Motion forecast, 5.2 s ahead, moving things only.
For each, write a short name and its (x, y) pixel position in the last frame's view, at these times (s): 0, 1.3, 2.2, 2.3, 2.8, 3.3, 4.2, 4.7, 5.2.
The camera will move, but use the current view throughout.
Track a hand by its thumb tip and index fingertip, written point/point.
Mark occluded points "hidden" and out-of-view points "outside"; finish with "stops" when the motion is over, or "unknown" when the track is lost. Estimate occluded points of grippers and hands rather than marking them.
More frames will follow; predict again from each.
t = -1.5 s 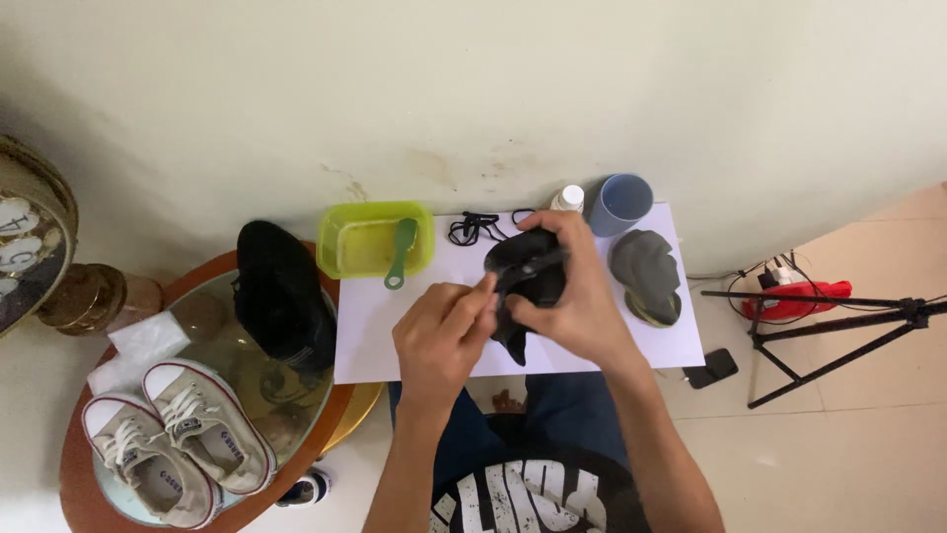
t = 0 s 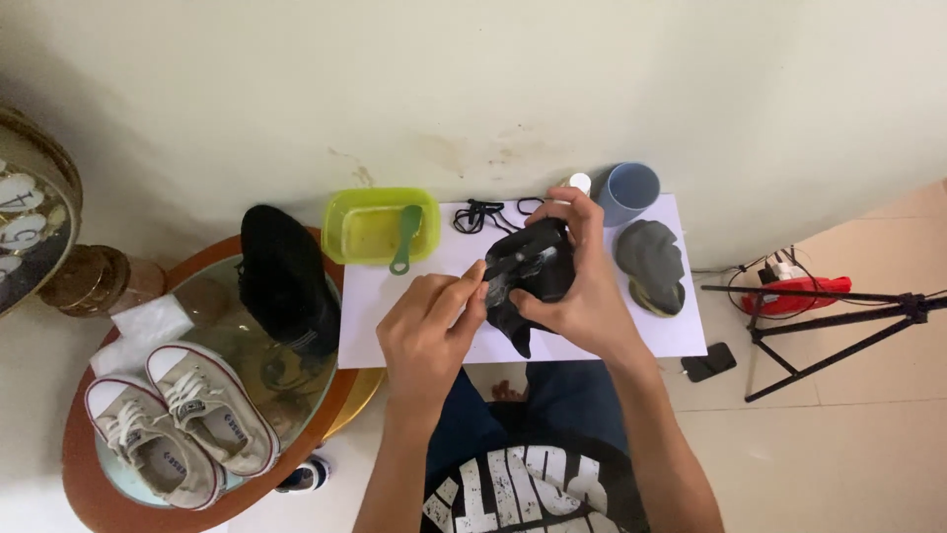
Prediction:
black sneaker: (530, 278) (526, 297) (529, 295) (528, 293) (536, 289) (538, 305) (517, 322) (530, 318) (508, 334)
black toothbrush: (506, 268) (458, 293) (462, 306) (471, 300) (478, 296) (484, 309) (490, 310) (460, 313) (480, 312)
left hand: (482, 279)/(484, 274) (446, 321)/(440, 320) (450, 311)/(457, 316) (462, 302)/(467, 305) (466, 297)/(473, 300) (466, 314)/(468, 311) (472, 319)/(462, 332) (440, 325)/(432, 328) (460, 317)/(453, 331)
right hand: (512, 300)/(552, 194) (510, 318)/(547, 222) (512, 320)/(553, 216) (510, 318)/(551, 214) (516, 316)/(560, 212) (515, 330)/(560, 232) (492, 349)/(530, 257) (505, 343)/(561, 253) (482, 362)/(523, 269)

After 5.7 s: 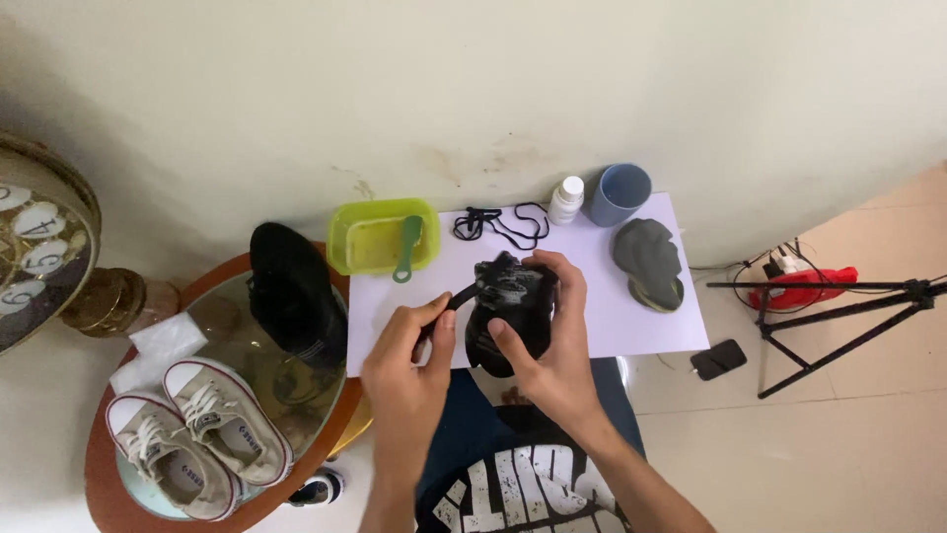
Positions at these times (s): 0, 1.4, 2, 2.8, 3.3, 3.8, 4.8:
black sneaker: (509, 308) (502, 311) (493, 298) (486, 311) (491, 311) (499, 294) (513, 280)
black toothbrush: (454, 302) (449, 245) (447, 296) (433, 318) (469, 321) (455, 319) (470, 316)
left hand: (449, 318)/(449, 304) (458, 263)/(449, 243) (425, 315)/(433, 295) (396, 320)/(412, 317) (435, 326)/(453, 322) (425, 326)/(440, 314) (445, 324)/(456, 317)
right hand: (496, 318)/(533, 258) (512, 372)/(468, 237) (497, 348)/(477, 236) (488, 363)/(464, 264) (494, 365)/(469, 273) (503, 340)/(476, 273) (518, 306)/(504, 246)

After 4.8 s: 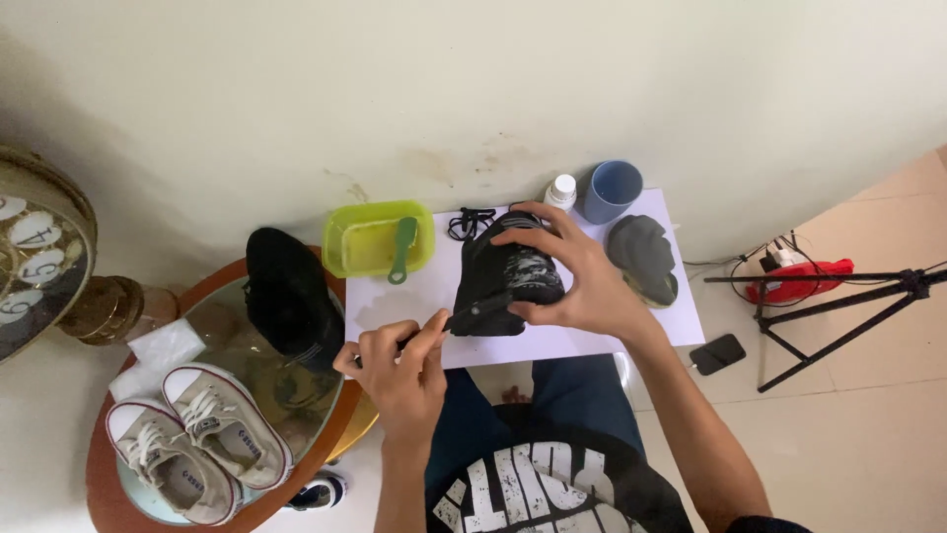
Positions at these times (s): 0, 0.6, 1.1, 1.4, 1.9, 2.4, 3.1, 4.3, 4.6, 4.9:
black sneaker: (503, 278) (503, 300) (506, 306) (515, 305) (516, 307) (518, 301) (512, 281) (506, 286) (517, 281) (496, 274)
black toothbrush: (462, 315) (475, 302) (490, 316) (464, 336) (467, 338) (472, 336) (475, 309) (466, 306) (463, 310) (436, 232)
left hand: (437, 325)/(448, 317) (455, 309)/(468, 298) (466, 326)/(481, 312) (447, 345)/(455, 331) (446, 343)/(457, 332) (453, 337)/(467, 332) (459, 317)/(473, 311) (448, 315)/(458, 303) (445, 319)/(460, 311) (436, 257)/(445, 234)
right hand: (508, 305)/(493, 245) (512, 350)/(482, 268) (527, 354)/(480, 270) (543, 344)/(499, 263) (547, 345)/(497, 270) (549, 342)/(503, 251) (539, 318)/(502, 230) (526, 327)/(497, 236) (541, 317)/(519, 224) (511, 314)/(511, 192)

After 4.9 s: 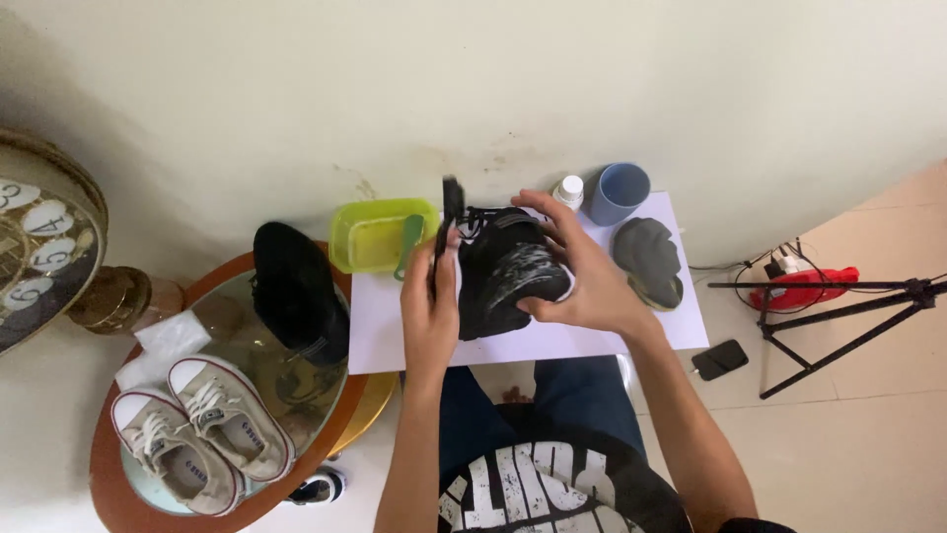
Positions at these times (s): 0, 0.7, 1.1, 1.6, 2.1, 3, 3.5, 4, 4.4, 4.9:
black sneaker: (506, 272) (462, 281) (507, 269) (488, 274) (498, 270) (500, 279) (530, 248) (518, 284) (483, 305) (464, 313)
black toothbrush: (447, 230) (414, 217) (453, 206) (438, 223) (454, 224) (500, 209) (534, 214) (511, 220) (431, 257) (391, 253)
gray and yellow cloth: (648, 261) (646, 253) (610, 285) (557, 308) (558, 306) (569, 295) (484, 322) (645, 254) (583, 289) (581, 293)
left hand: (447, 254)/(456, 232) (415, 220)/(414, 219) (468, 203)/(476, 216) (442, 224)/(454, 223) (456, 220)/(471, 220) (478, 220)/(486, 230) (505, 213)/(515, 254) (486, 223)/(499, 253) (453, 229)/(459, 242) (413, 232)/(425, 251)
right hand: (520, 313)/(523, 192) (611, 266)/(634, 231) (601, 285)/(615, 249) (558, 298)/(553, 270) (570, 281)/(556, 265) (547, 287)/(525, 270) (480, 330)/(465, 320) (693, 222)/(674, 210) (587, 256)/(581, 250) (579, 260)/(575, 232)

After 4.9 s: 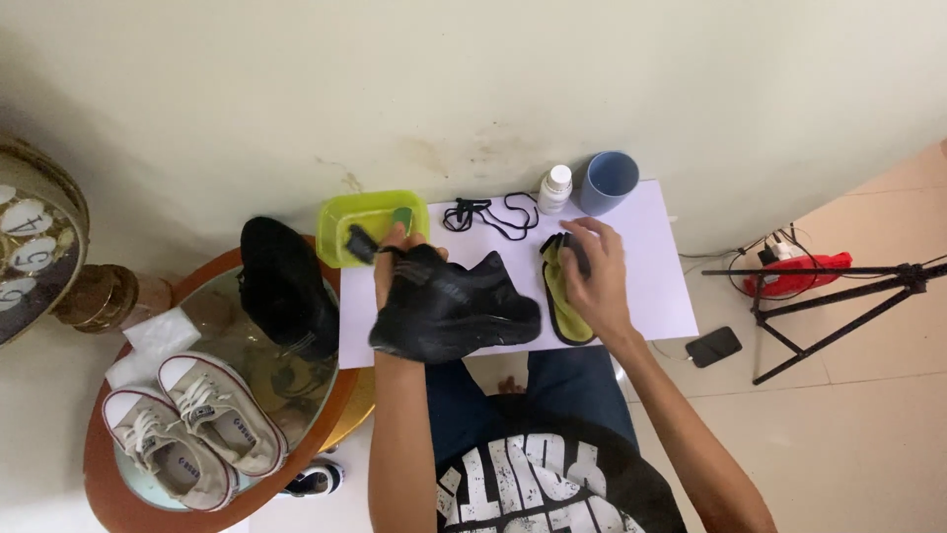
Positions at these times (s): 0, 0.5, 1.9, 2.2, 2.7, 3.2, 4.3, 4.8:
black sneaker: (451, 308) (475, 289) (510, 283) (505, 285) (480, 277) (454, 274) (510, 280) (508, 281)
black toothbrush: (376, 249) (458, 216) (471, 306) (485, 332) (364, 242) (352, 237) (478, 314) (474, 310)
gray and yellow cloth: (565, 286) (560, 264) stops
left hand: (398, 227)/(410, 246) (432, 222)/(450, 244) (463, 324)/(467, 318) (487, 334)/(497, 333) (354, 257)/(356, 250) (341, 254)/(342, 243) (467, 340)/(468, 313) (465, 329)/(470, 318)
right hand: (566, 252)/(561, 223) (463, 336)/(461, 259) (531, 344)/(545, 259) (529, 355)/(535, 267) (487, 336)/(480, 246) (456, 339)/(439, 247) (532, 335)/(544, 251) (526, 341)/(544, 249)

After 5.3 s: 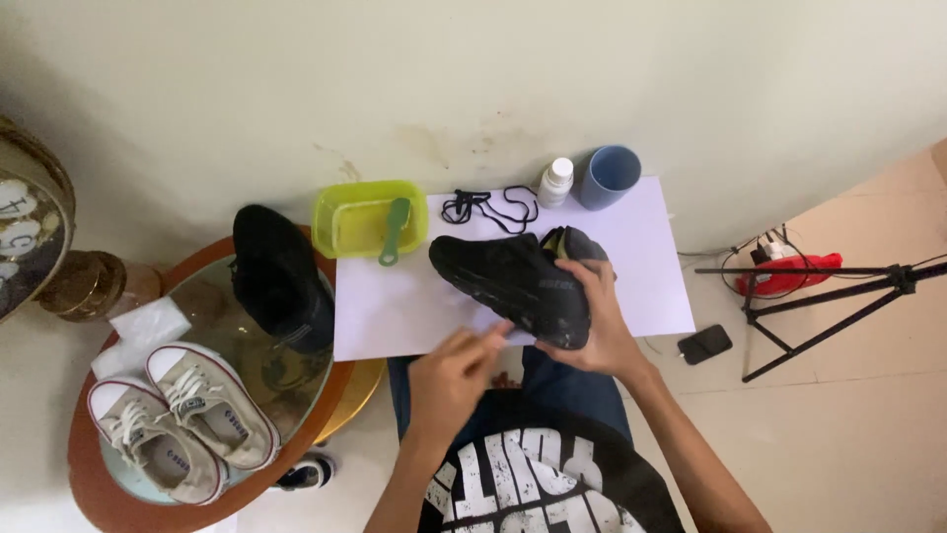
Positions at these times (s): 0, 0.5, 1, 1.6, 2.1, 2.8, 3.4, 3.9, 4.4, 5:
black sneaker: (513, 284) (504, 276) (514, 268) (515, 265) (523, 263) (522, 263) (519, 263) (520, 262) (522, 256) (514, 260)
black toothbrush: (507, 329) (518, 320) (504, 301) (485, 279) (486, 259) (474, 242) (470, 247) (475, 250) (521, 273) (513, 299)
left hand: (502, 348)/(515, 334) (507, 339)/(521, 327) (497, 324)/(508, 314) (478, 297)/(476, 298) (497, 273)/(503, 267) (487, 259)/(491, 253) (484, 263)/(489, 257) (483, 273)/(492, 264) (537, 289)/(541, 288) (529, 310)/(532, 308)
right hand: (535, 353)/(561, 262) (526, 346)/(560, 275) stops

